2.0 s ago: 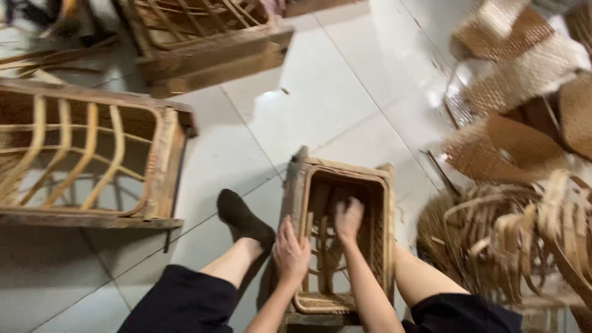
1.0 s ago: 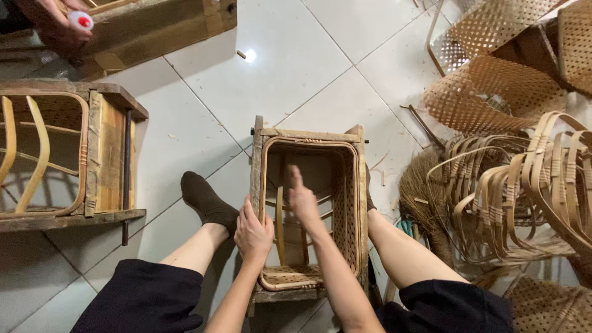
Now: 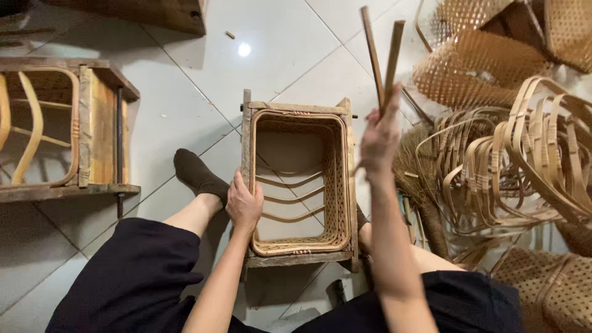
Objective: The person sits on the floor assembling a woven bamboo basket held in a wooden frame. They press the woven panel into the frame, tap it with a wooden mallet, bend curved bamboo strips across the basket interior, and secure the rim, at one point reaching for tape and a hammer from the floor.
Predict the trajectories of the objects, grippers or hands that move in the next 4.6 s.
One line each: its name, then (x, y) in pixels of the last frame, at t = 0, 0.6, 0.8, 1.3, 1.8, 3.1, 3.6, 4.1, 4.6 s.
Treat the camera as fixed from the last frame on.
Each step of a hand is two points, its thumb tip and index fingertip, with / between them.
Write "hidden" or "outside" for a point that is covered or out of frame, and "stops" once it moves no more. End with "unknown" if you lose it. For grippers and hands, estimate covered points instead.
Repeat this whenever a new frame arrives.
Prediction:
pair of long bamboo strips: (382, 88) (383, 184) stops
bunch of short curved bamboo strips: (291, 196) (291, 196) (289, 197) (291, 195) (286, 191) (291, 190) (298, 180) (290, 183) (285, 170)
left hand: (258, 183)/(237, 166) (254, 189)/(233, 171) (252, 190)/(231, 172) (249, 191)/(228, 173) (241, 195)/(220, 177) (232, 196)/(211, 177) (232, 192)/(211, 176) (236, 195)/(216, 178) (243, 195)/(222, 176)
right hand: (372, 115)/(396, 94) (280, 214)/(278, 206) (277, 229)/(280, 222) (270, 216)/(271, 211) (272, 216)/(270, 208) (263, 202)/(263, 198) (263, 190)/(265, 184) (260, 203)/(264, 200) (265, 180)/(271, 177)

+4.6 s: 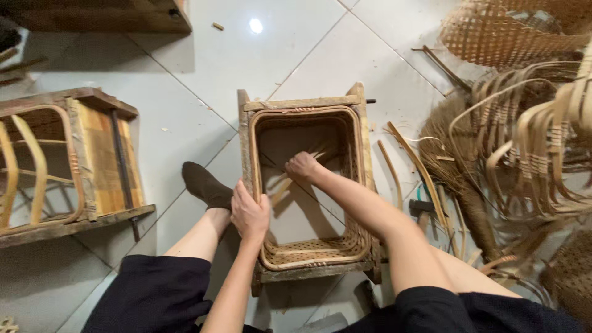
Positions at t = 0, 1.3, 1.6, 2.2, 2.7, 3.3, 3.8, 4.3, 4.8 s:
wooden frame holding a woven basket: (309, 187) (309, 187) (309, 187) (309, 187) (309, 187) (297, 180) (303, 208) (308, 211) (305, 214)
bunch of short curved bamboo strips: (296, 174) (412, 210) (412, 210) (412, 210) (412, 210) (412, 210) hidden hidden hidden
thin rectangular bamboo hoop: hidden (300, 184) (299, 184) (305, 179) (293, 178) (453, 44) (429, 83) stops
left hand: (262, 195)/(239, 178) (366, 260)/(332, 248) (366, 256)/(338, 242) (292, 195)/(270, 180) (289, 179)/(292, 166) (311, 256)/(311, 228) (315, 285)/(318, 261) (327, 293)/(328, 268) (329, 143)/(332, 138)
right hand: (285, 174)/(290, 170) (352, 168)/(347, 162) (331, 221)/(339, 213) (346, 236)/(351, 229) (317, 239)/(321, 228) (391, 125)/(391, 118) (339, 140)/(338, 120) (347, 145)/(347, 123) (345, 148)/(351, 127)

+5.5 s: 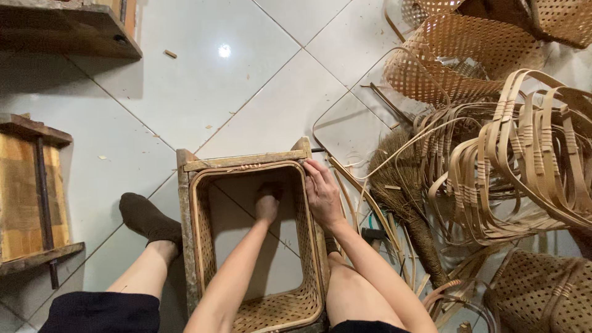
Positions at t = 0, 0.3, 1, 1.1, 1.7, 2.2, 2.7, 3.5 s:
tiny bamboo wedge: hidden hidden (281, 189) (285, 188) (289, 187) (292, 189) (297, 169) (299, 168)
left hand: (281, 192)/(278, 185) (286, 185)/(287, 178) (279, 190)/(283, 190) (281, 190)/(285, 190) (286, 192)/(288, 189) (286, 192)/(289, 190) (287, 176)/(292, 172) (296, 181)/(298, 169)
right hand: (308, 178)/(305, 162) (306, 180)/(304, 165) (300, 185)/(298, 172) (295, 191)/(294, 179) (294, 192)/(293, 186) (294, 194)/(293, 183) (300, 172)/(301, 165) (300, 170)/(304, 165)

